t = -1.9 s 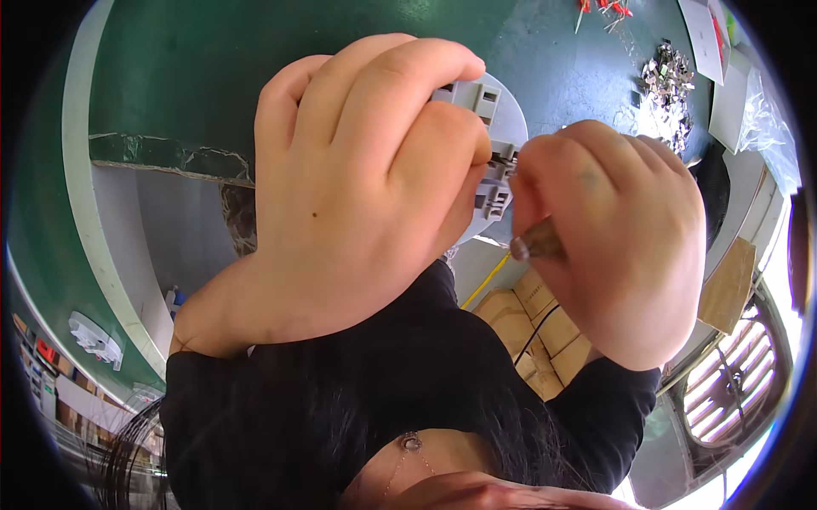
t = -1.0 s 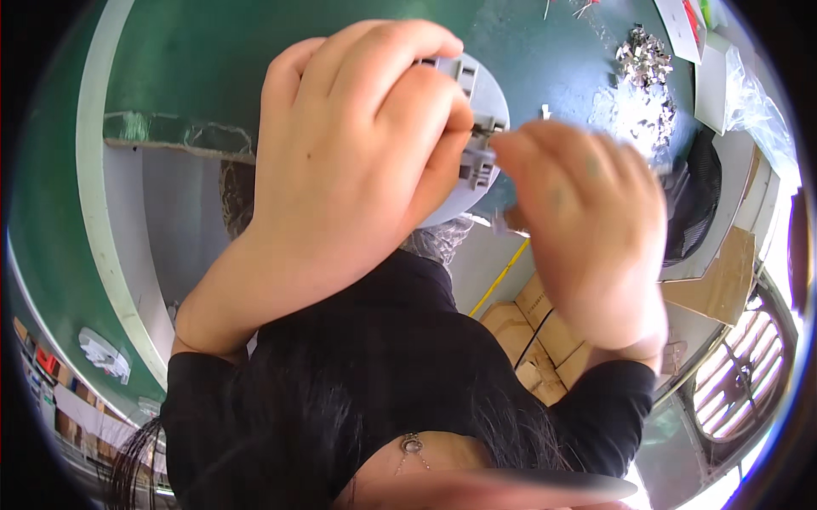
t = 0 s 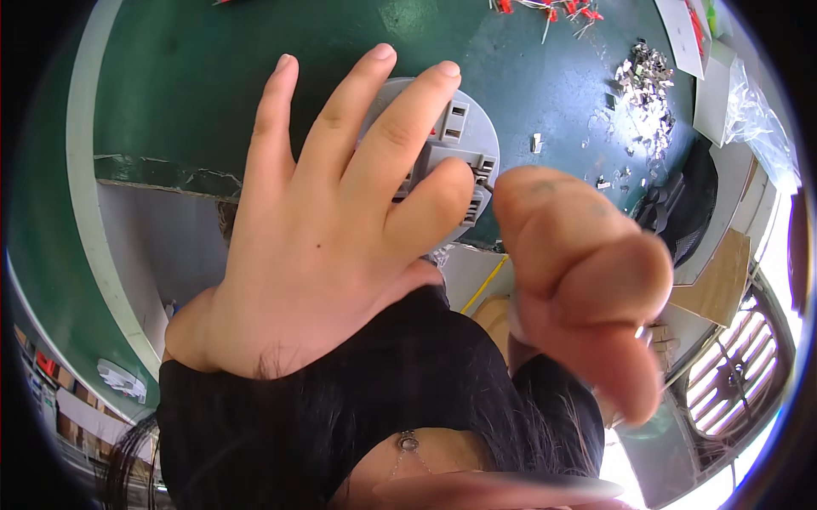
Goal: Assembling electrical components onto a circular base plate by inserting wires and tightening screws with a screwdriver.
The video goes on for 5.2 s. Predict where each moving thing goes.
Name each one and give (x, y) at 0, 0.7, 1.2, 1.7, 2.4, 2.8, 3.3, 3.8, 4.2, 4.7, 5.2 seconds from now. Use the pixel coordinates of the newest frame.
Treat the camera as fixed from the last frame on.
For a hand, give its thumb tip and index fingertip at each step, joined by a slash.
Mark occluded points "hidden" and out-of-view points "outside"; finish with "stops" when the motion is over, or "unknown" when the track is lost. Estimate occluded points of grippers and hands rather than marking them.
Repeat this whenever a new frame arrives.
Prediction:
wooden-handled screwdriver: (495, 193) (625, 223) (604, 261) (581, 226) (518, 233) (556, 220) (574, 189) (572, 143) (571, 137) (546, 127) (576, 107)
round gray base plate: (424, 159) (147, 120) (91, 366) hidden hidden hidden hidden hidden hidden hidden hidden
round gray base plate: hidden hidden hidden (457, 95) (449, 79) (449, 76) (459, 52) (465, 37) (458, 26) stops
small metal clip: (536, 143) (536, 143) (536, 143) (536, 143) (536, 143) (536, 143) (536, 143) (536, 143) (536, 143) (536, 143) (552, 62)
left hand: (407, 237)/(439, 176) (213, 164)/(102, 105) (81, 327)/(74, 346) (491, 8)/outside (406, 78)/(441, 63) (427, 76)/(458, 65) (435, 62)/(473, 48) (436, 49)/(473, 33) (435, 43)/(469, 24) (431, 39)/(463, 19) (441, 29)/(458, 16)
right hand: (654, 439)/(600, 330) (709, 366)/(669, 331) (564, 203)/(575, 191) (541, 171)/(566, 154) (495, 164)/(500, 136) (502, 154)/(524, 136) (524, 126)/(551, 113) (521, 96)/(549, 75) (522, 98)/(541, 66) (525, 92)/(521, 54) (547, 83)/(566, 58)

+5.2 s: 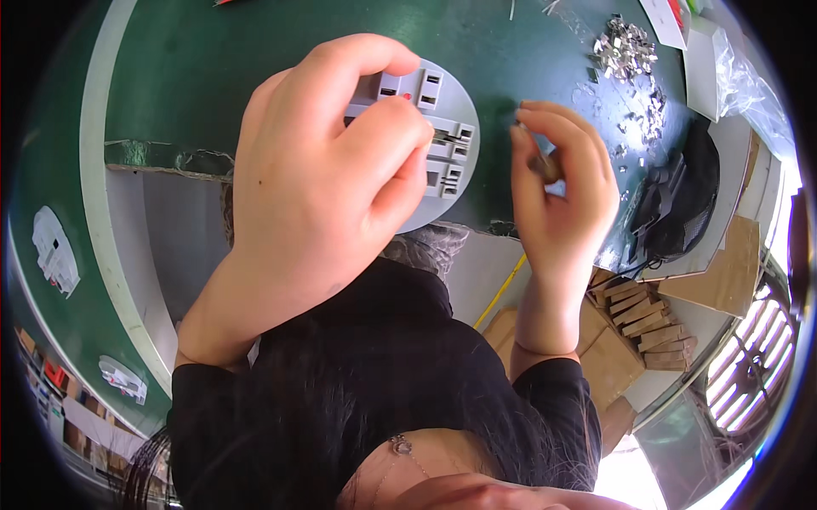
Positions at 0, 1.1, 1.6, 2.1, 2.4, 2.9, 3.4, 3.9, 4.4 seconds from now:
wooden-handled screwdriver: (546, 168) (532, 199) (518, 205) (517, 195) (484, 187) (455, 205) (466, 209) (472, 221) (457, 269)
round gray base plate: (402, 143) (400, 141) (398, 141) (386, 154) (395, 166) (399, 162) (391, 154) (382, 159) (385, 170)
small metal clip: (518, 117) (486, 170) hidden hidden hidden hidden hidden hidden hidden
left hand: (393, 142)/(401, 138) (383, 149)/(389, 142) (381, 146)/(388, 140) (380, 157)/(380, 147) (382, 157)/(388, 153) (392, 161)/(393, 152) (385, 173)/(388, 155) (379, 175)/(385, 160) (387, 171)/(393, 164)
right hand: (516, 144)/(529, 116) (468, 178)/(498, 171) (485, 177)/(500, 161) (502, 181)/(488, 159) (507, 172)/(492, 154) (493, 181)/(495, 168) (497, 186)/(494, 169) (492, 196)/(470, 171) (482, 235)/(452, 160)

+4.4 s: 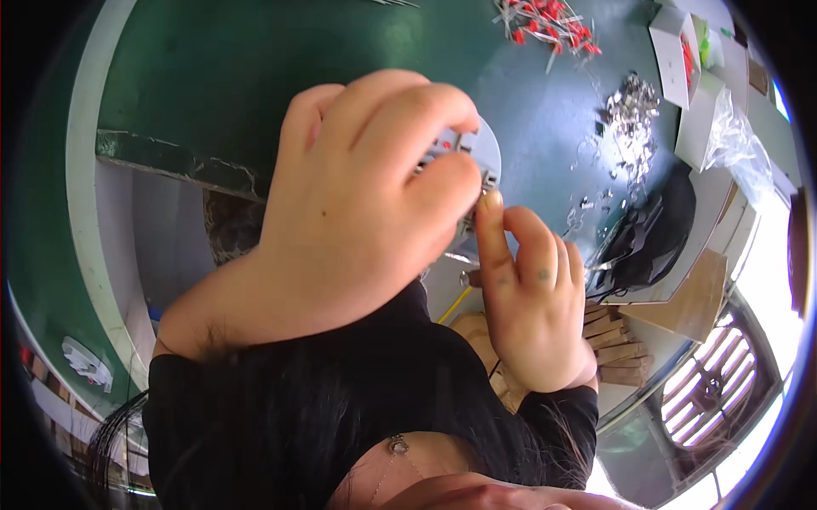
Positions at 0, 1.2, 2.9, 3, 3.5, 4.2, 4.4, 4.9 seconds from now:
wooden-handled screwdriver: (472, 278) (553, 217) (507, 259) (575, 221) (502, 189) (641, 292) (585, 299) (554, 239)
round gray base plate: (434, 185) (434, 172) (432, 162) (442, 159) (426, 156) (433, 231) (372, 241) (60, 291)
left hand: (425, 185)/(442, 180) (421, 169)/(430, 167) (425, 160)/(438, 157) (429, 154)/(443, 151) (412, 228)/(454, 171) (436, 340)/(474, 114) (183, 172)/(375, 115) (88, 289)/(37, 224)
right hand: (491, 249)/(483, 183) (483, 182)/(501, 158) (496, 218)/(497, 214) (624, 306)/(586, 300) (668, 371)/(573, 285) (690, 427)/(660, 400) (669, 427)/(627, 402) (657, 310)/(600, 284)

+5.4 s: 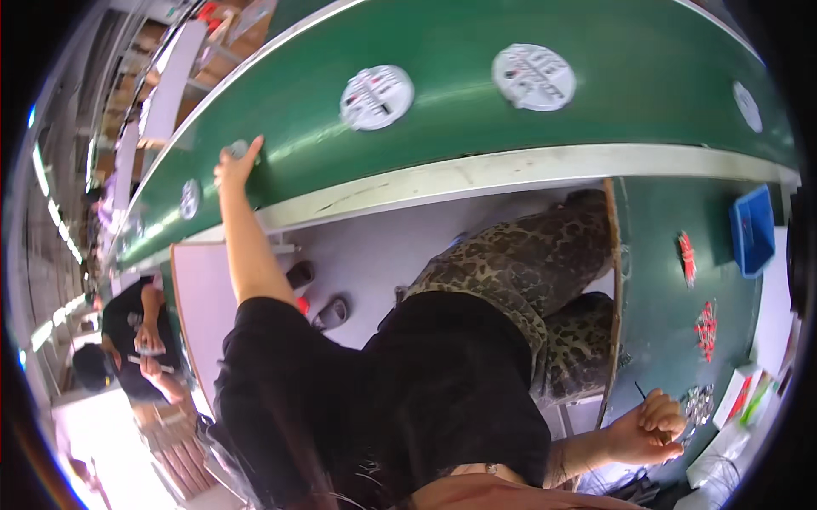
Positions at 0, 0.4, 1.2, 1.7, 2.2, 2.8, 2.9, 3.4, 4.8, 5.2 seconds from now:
wooden-handled screwdriver: (646, 400) (636, 412) (653, 455) (641, 487) (653, 452) (621, 409) (635, 396) (642, 427) (638, 416) (641, 418)
round gray base plate: (239, 154) (503, 56) (714, 196) (662, 349) (662, 349) (662, 347) (658, 339) (646, 340) (640, 353) (639, 353)
round gray base plate: (534, 76) (534, 76) (697, 199) (690, 192) stops
left hand: (256, 138)/(220, 147) (506, 86)/(485, 22) (685, 215)/(735, 167) (639, 345)/(681, 345) (693, 313)/(701, 318) (666, 325)/(675, 329) (654, 326)/(666, 328) (646, 336)/(659, 338) (640, 348)/(654, 351) (636, 350)/(654, 354)
right hand: (678, 458)/(653, 435) (654, 475)/(632, 446) (661, 476)/(641, 445) (640, 508)/(632, 475) (657, 428)/(660, 433) (634, 398)/(649, 385) (636, 391)/(654, 375) (641, 396)/(663, 384) (635, 386)/(654, 383) (642, 388)/(654, 386)

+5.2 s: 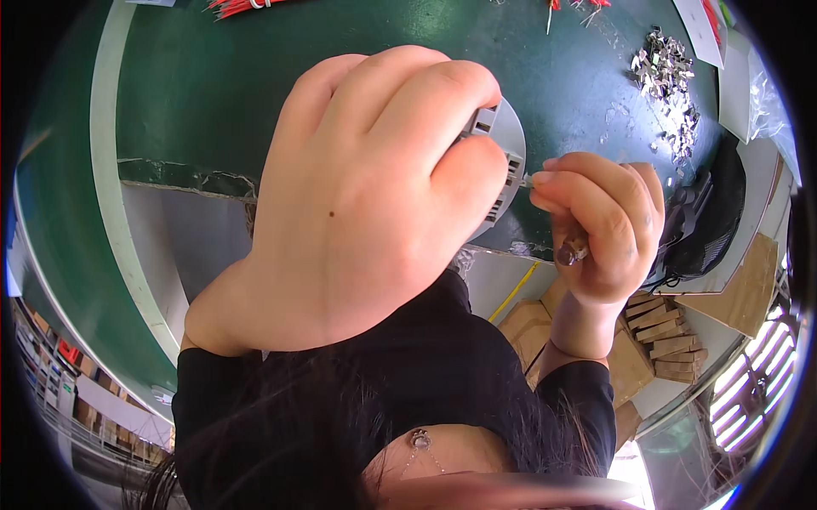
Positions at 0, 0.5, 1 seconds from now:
wooden-handled screwdriver: (573, 247) (540, 238) (614, 261)
left hand: (437, 171)/(467, 155) (434, 176)/(462, 158) (412, 142)/(434, 143)
right hand: (530, 184)/(545, 175) (525, 190)/(535, 172) (595, 218)/(596, 185)

